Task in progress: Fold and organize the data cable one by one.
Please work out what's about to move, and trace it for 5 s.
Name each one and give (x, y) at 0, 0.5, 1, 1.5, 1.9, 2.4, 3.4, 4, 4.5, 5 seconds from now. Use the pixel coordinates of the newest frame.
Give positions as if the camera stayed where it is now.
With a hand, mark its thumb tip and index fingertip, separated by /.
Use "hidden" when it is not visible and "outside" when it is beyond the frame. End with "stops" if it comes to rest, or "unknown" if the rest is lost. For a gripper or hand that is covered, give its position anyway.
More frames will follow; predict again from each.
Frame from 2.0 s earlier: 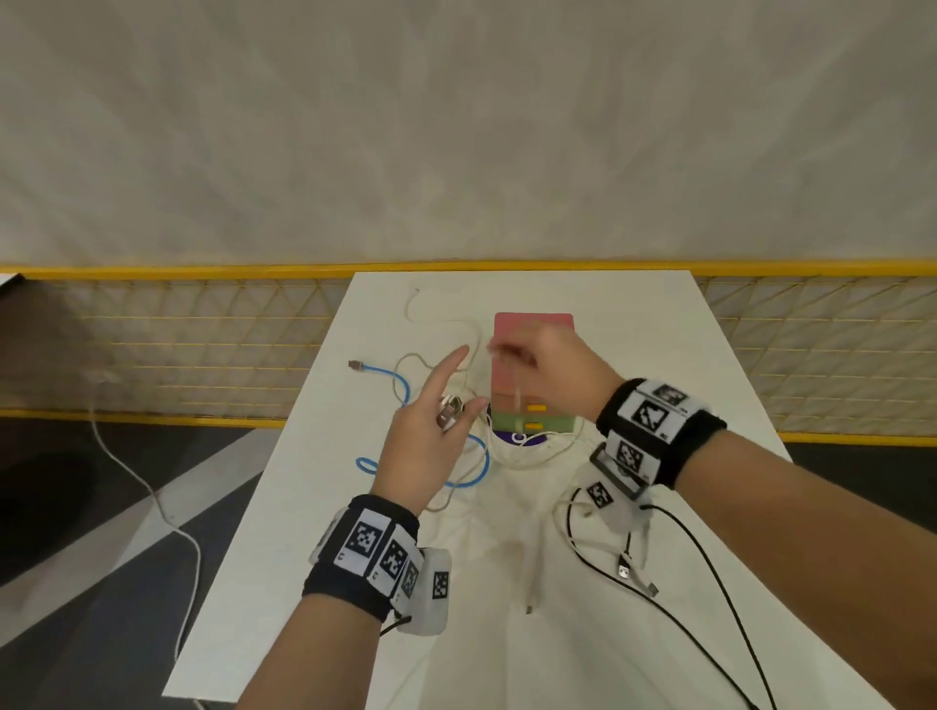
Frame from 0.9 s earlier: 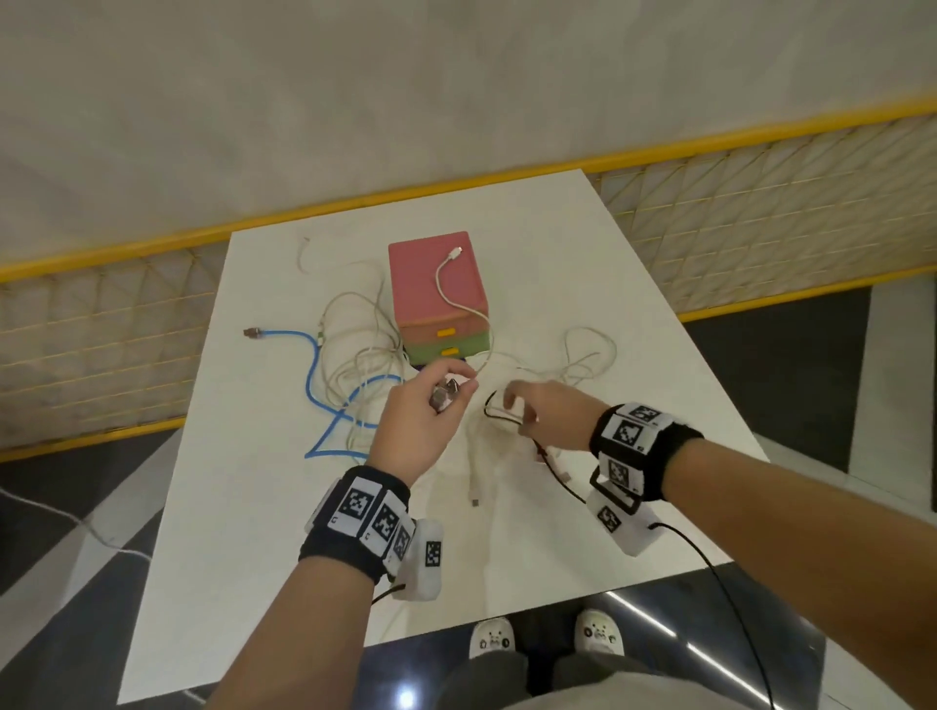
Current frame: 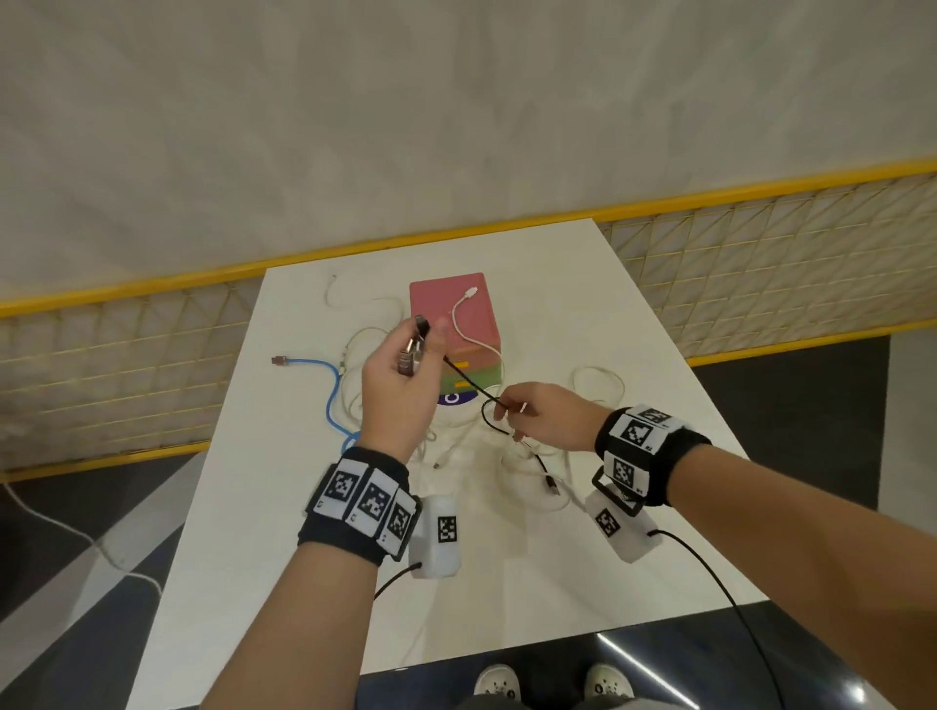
bundle of blue and white data cables: (381, 392) (383, 395) (385, 397) (370, 393) (359, 407) (361, 414) (394, 397) (395, 387) (394, 403) (393, 400)
black data cable: (483, 395) (459, 380) (433, 323) (267, 361) (276, 396) (278, 400) (324, 375) (324, 390) hidden hidden
white data cable: (520, 468) (520, 468) (520, 468) (520, 468) (444, 457) (417, 442) (470, 373) (504, 396) (438, 332) (422, 313)
left hand: (438, 319)/(443, 345) (456, 337)/(462, 327) (416, 326)/(393, 273) (397, 346)/(404, 328) (382, 363)/(371, 392) (383, 373)/(381, 401) (448, 326)/(447, 323) (466, 335)/(464, 310) (405, 303)/(396, 298) (382, 291)/(373, 305)
right hand: (511, 413)/(499, 422) (488, 368)/(492, 395) (498, 351)/(496, 369) (443, 331)/(411, 295) (462, 455)/(446, 457) (436, 446)/(432, 449) (489, 367)/(488, 387) (476, 352)/(477, 372) (495, 358)/(496, 377) (524, 348)/(520, 366)

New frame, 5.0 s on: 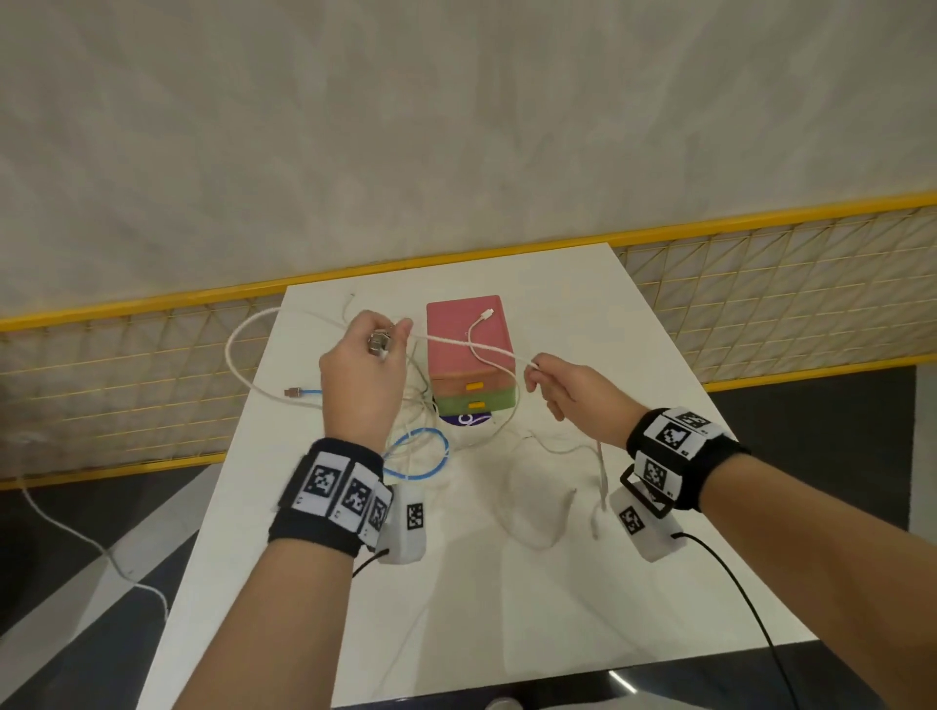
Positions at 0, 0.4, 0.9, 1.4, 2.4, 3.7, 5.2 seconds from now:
bundle of blue and white data cables: (410, 422) (421, 426) (418, 426) (406, 425) (379, 421) (388, 404) (390, 404)
black data cable: hidden hidden hidden hidden (333, 438) (350, 426) (351, 429)
white data cable: (447, 341) (481, 354) (485, 367) (438, 364) (317, 353) (308, 373) (306, 375)
thin white data cable: (520, 425) (520, 425) (520, 425) (520, 425) (532, 445) (510, 386) (510, 368)
left hand: (403, 314)/(393, 328) (438, 321)/(424, 338) (438, 330)/(425, 346) (432, 352)/(425, 351) (474, 410)/(473, 420) (511, 376)/(507, 372) (508, 356)/(500, 364)
right hand: (540, 373)/(537, 390) (534, 376)/(522, 393) (546, 402)/(541, 420) (459, 383)/(466, 395) (559, 479)/(570, 472) (507, 380)/(505, 398) (514, 367)/(510, 383)

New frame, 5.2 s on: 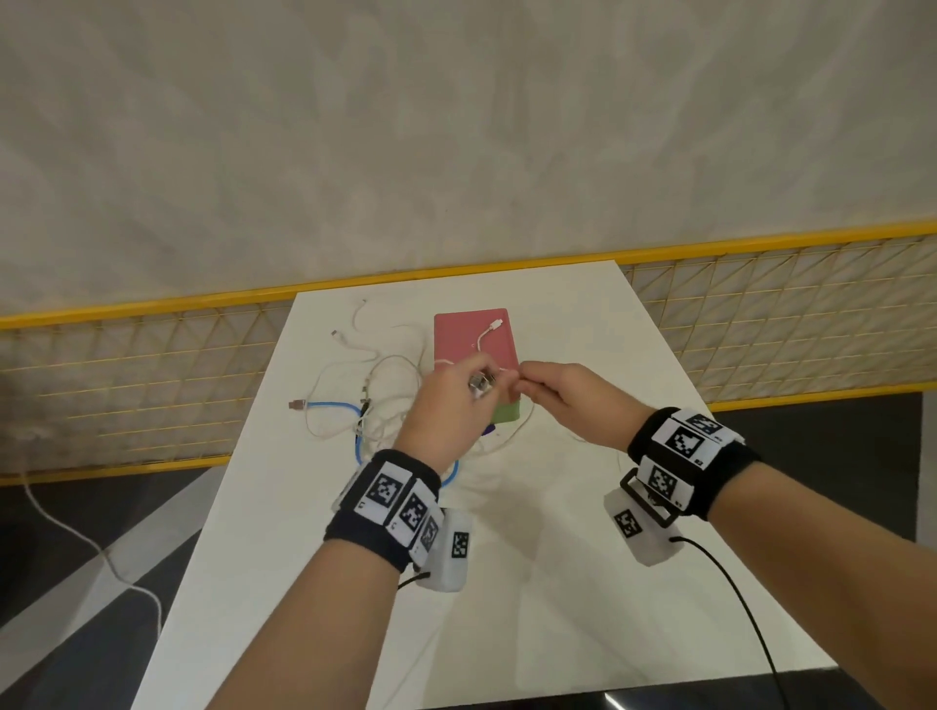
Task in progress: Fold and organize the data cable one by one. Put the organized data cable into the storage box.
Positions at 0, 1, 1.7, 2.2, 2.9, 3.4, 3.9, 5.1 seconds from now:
bundle of blue and white data cables: (398, 413) (458, 402) (469, 417) (489, 426) (501, 416) (494, 433) (495, 430) (500, 403)
left hand: (516, 369)/(507, 377) (522, 334)/(523, 343) (404, 275)/(456, 271) (502, 396)/(495, 388) (486, 350)/(470, 351) (514, 327)/(535, 352) (526, 348)/(541, 345) (471, 304)/(480, 317)
right hand: (521, 380)/(517, 396) (467, 436)/(449, 376) (455, 376)/(455, 392) (494, 345)/(473, 346) (505, 361)/(487, 367) (459, 444)/(465, 427) (480, 420)/(488, 408) (483, 375)/(494, 396)

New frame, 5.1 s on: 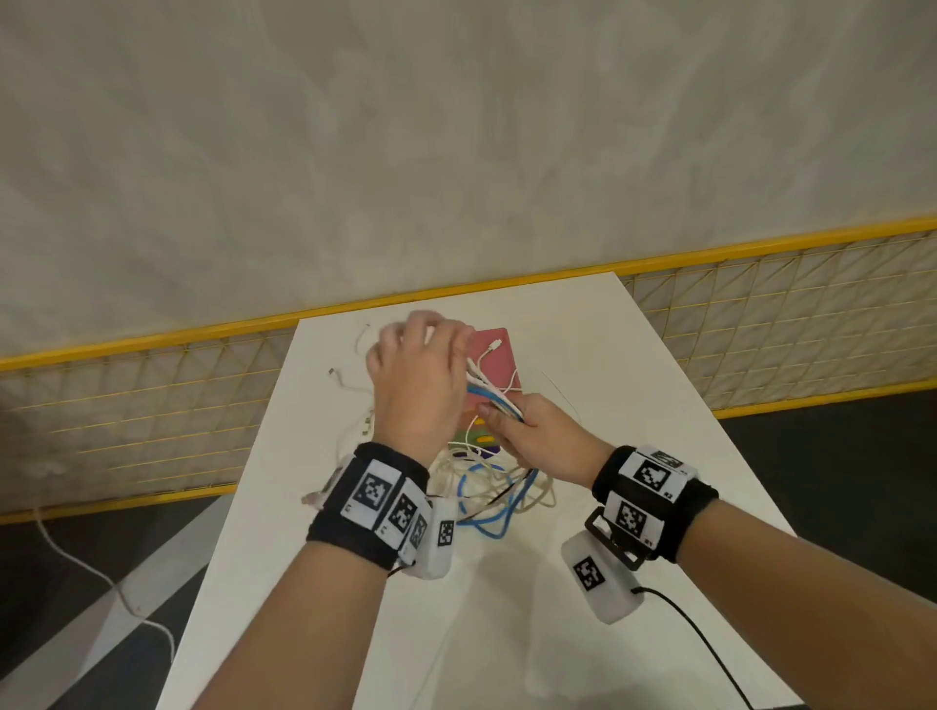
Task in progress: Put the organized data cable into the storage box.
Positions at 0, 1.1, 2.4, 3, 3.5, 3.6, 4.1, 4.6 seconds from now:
bundle of blue and white data cables: (498, 432) (512, 377) (530, 363) (488, 367) (521, 369) (521, 363) (514, 353) (496, 345)
left hand: (464, 332)/(475, 344) (461, 322)/(473, 311) (466, 318)/(452, 373) (450, 327)/(439, 382) (511, 345)/(489, 385) (490, 325)/(469, 380) (467, 292)/(437, 354) (435, 252)/(420, 328)
right hand: (480, 402)/(492, 425) (504, 377)/(530, 399) (587, 393)/(565, 358) (505, 381)/(508, 376) (499, 392)/(512, 358) (519, 395)/(537, 362) (523, 394)/(517, 317) (539, 435)/(533, 391)

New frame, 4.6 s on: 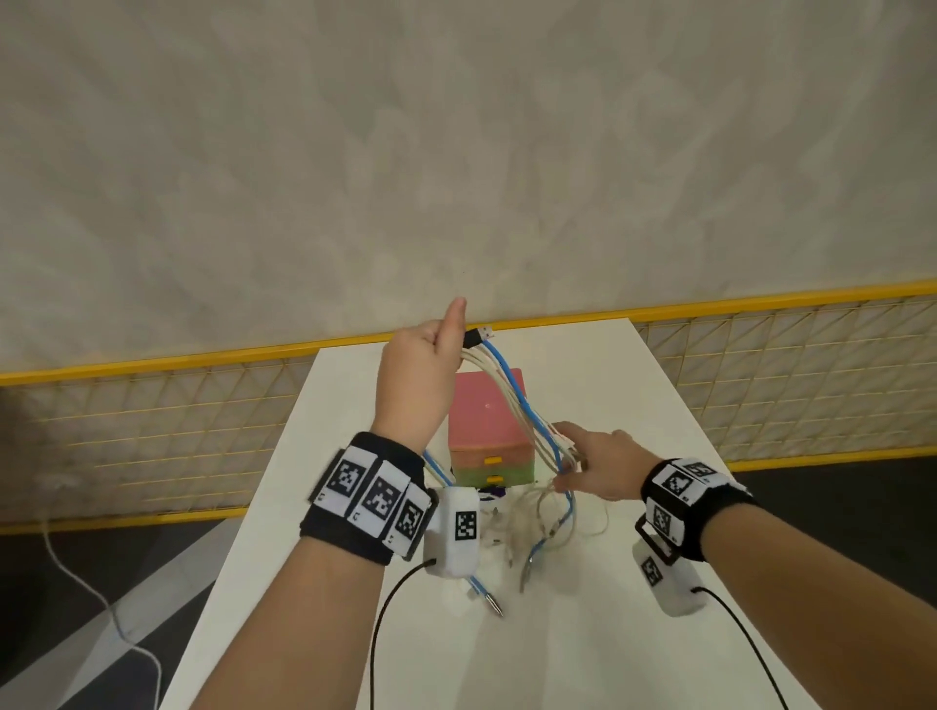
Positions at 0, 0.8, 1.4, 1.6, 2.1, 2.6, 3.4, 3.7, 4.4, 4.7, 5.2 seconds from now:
bundle of blue and white data cables: (512, 388) (486, 344) (471, 327) (474, 326) (502, 369) (527, 335) (534, 392) (538, 425) (540, 445) (554, 427) (562, 456)
left hand: (460, 300)/(441, 369) (403, 246)/(415, 328) (361, 223)/(373, 298) (373, 224)/(384, 305) (456, 283)/(449, 298) (509, 394)/(492, 373) (479, 432)/(481, 432) (469, 430)/(481, 423) (528, 441)/(521, 438) (550, 426)/(549, 393) (567, 374)/(554, 401)
right hand: (551, 479)/(546, 434) (603, 524)/(595, 451) (650, 497)/(592, 449) (618, 479)/(594, 438) (554, 358)/(531, 321) (545, 318)/(520, 295) (597, 363)/(564, 355) (583, 447)/(581, 378) (548, 442)/(530, 412) (557, 428)/(553, 449) (533, 430)/(543, 442)

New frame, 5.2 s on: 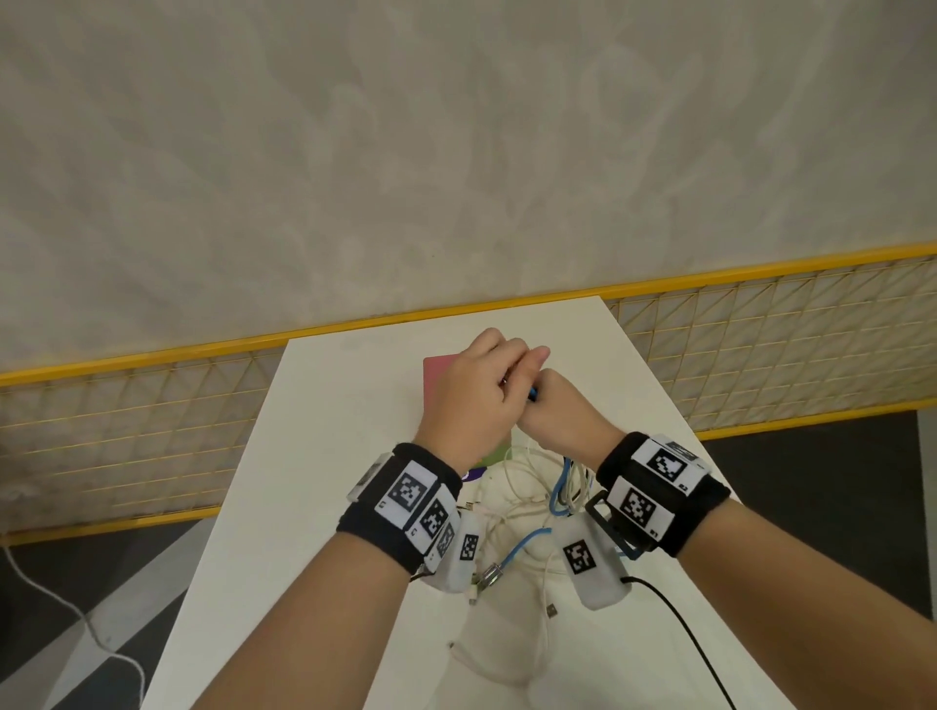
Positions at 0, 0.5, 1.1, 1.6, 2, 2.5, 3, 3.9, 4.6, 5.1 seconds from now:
bundle of blue and white data cables: (534, 432) (523, 415) (535, 376) (503, 387) (479, 386) (436, 378) (499, 423) (496, 426) (410, 359) (443, 410)
left hand: (536, 349)/(525, 378) (497, 341)/(500, 334) (502, 370)/(500, 396) (556, 365)/(544, 369) (487, 335)/(506, 371) (412, 293)/(440, 331) (546, 428)/(505, 448) (540, 373)/(532, 422) (432, 298)/(436, 326) (477, 369)/(463, 396)
right hand: (506, 408)/(515, 419) (511, 416)/(529, 433) (558, 394)/(571, 404) (515, 405)/(517, 429) (509, 410)/(513, 422) (536, 436)/(564, 448) (534, 399)/(539, 403) (507, 421)/(500, 409) (480, 478)/(506, 351) (497, 433)/(488, 430)

